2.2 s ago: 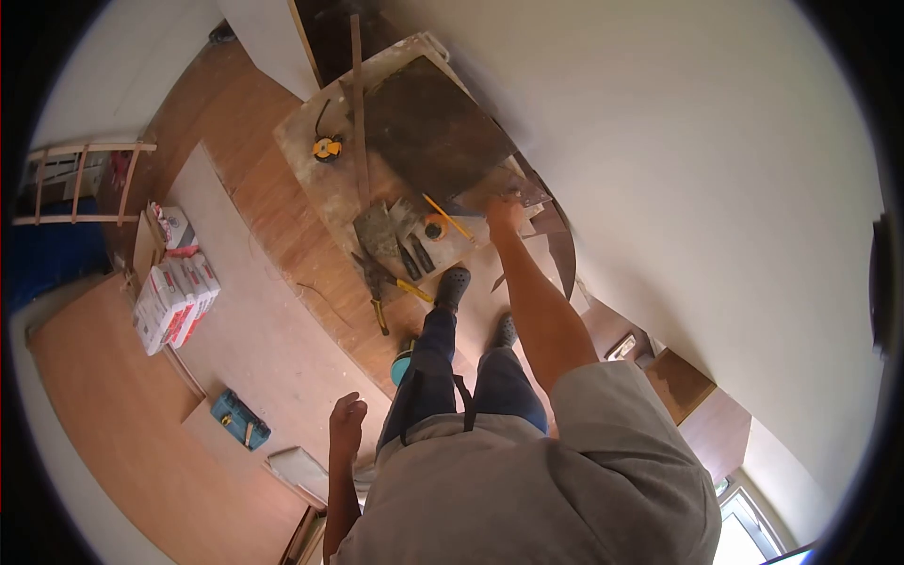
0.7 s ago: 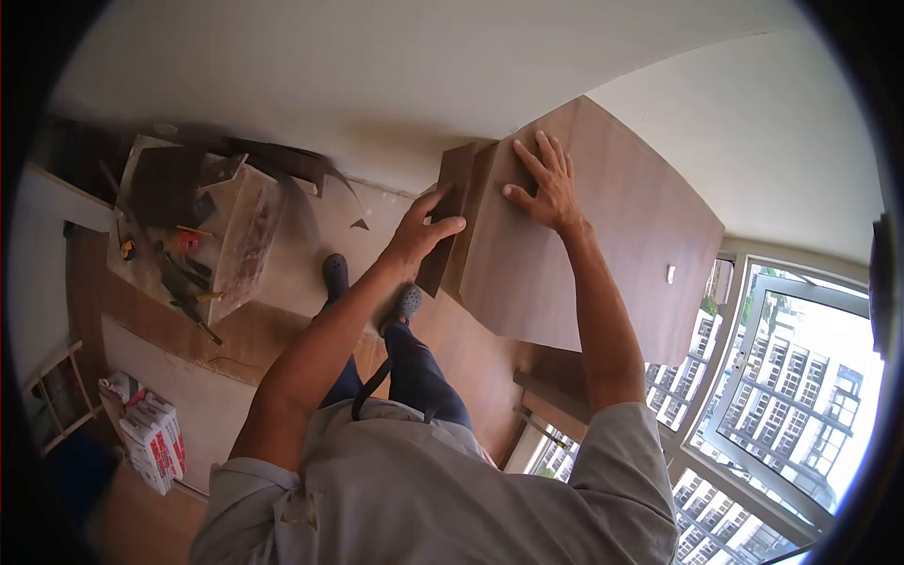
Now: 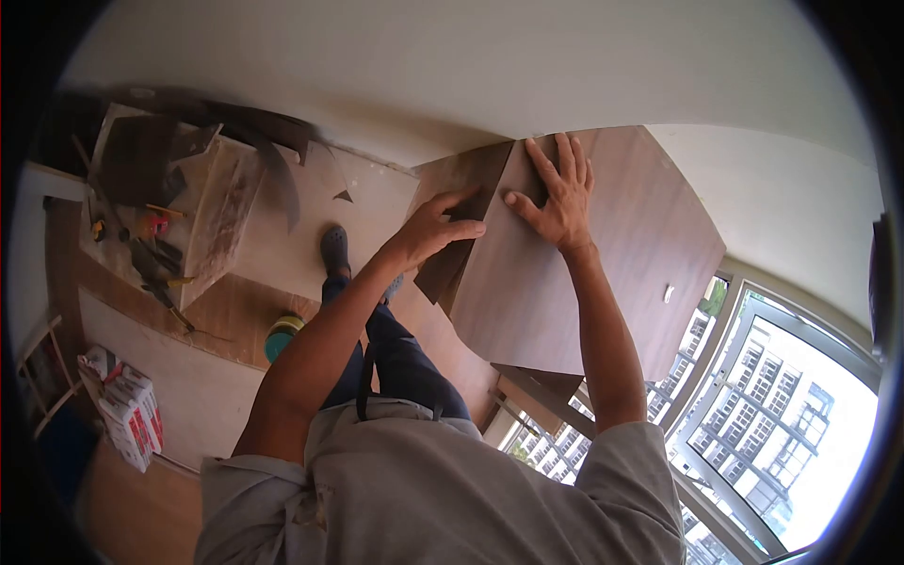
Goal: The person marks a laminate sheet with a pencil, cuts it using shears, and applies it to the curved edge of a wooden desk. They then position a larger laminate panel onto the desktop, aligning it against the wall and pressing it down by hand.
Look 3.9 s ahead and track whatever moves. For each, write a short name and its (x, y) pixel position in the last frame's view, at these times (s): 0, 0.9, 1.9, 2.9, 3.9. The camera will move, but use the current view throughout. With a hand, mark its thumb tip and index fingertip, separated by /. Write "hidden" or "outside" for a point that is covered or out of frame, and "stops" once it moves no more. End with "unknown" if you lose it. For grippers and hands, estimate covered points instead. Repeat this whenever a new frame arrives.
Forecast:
left hand: (484, 222)/(480, 188) (491, 202)/(499, 160) (477, 220)/(499, 167) (481, 216)/(506, 145) (477, 216)/(501, 168)

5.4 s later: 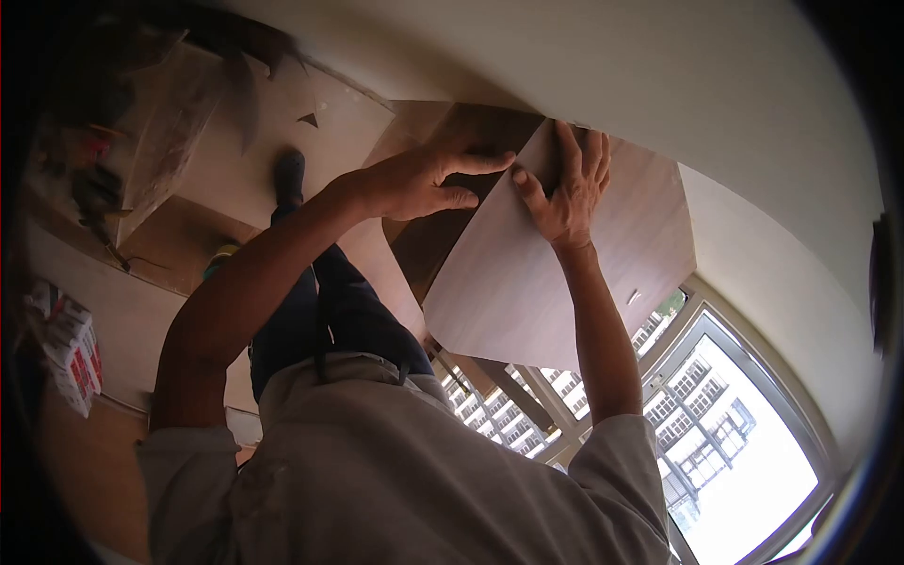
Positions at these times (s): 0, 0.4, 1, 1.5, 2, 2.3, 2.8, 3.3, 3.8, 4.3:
small dark laminate sheet: (445, 206) (450, 207) (448, 212) (453, 200) (456, 202) (462, 194) (492, 163) (501, 165) (499, 165) (448, 200)
left hand: (478, 201)/(511, 159) (479, 202)/(508, 162) (475, 200)/(504, 163) (483, 214)/(495, 170) (490, 211)/(497, 168) (491, 205)/(495, 166) (518, 185)/(531, 108) (527, 189)/(535, 116) (524, 183)/(533, 113) (476, 179)/(499, 138)
right hand: (509, 170)/(562, 117) (508, 168)/(560, 115) (507, 171)/(560, 116) (509, 169)/(562, 116) (515, 166)/(567, 116) (520, 165)/(566, 116) (541, 168)/(578, 126) (546, 171)/(581, 129) (549, 171)/(579, 130) (533, 161)/(565, 121)

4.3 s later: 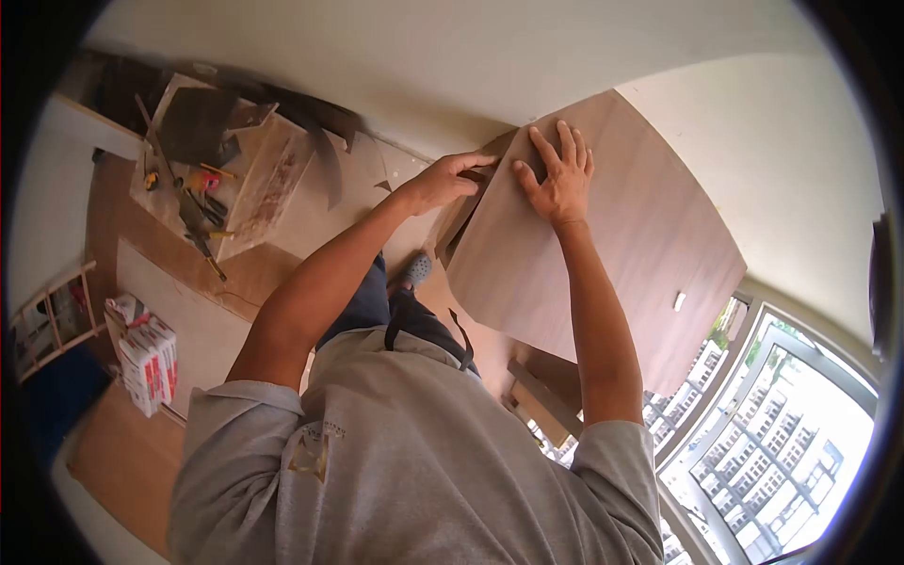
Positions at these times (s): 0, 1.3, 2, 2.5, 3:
small dark laminate sheet: (465, 201) (469, 202) (471, 192) (405, 185) (315, 201)
left hand: (479, 180)/(495, 153) (484, 191)/(487, 164) (472, 203)/(480, 184) (379, 191)/(375, 194) (293, 209)/(298, 210)

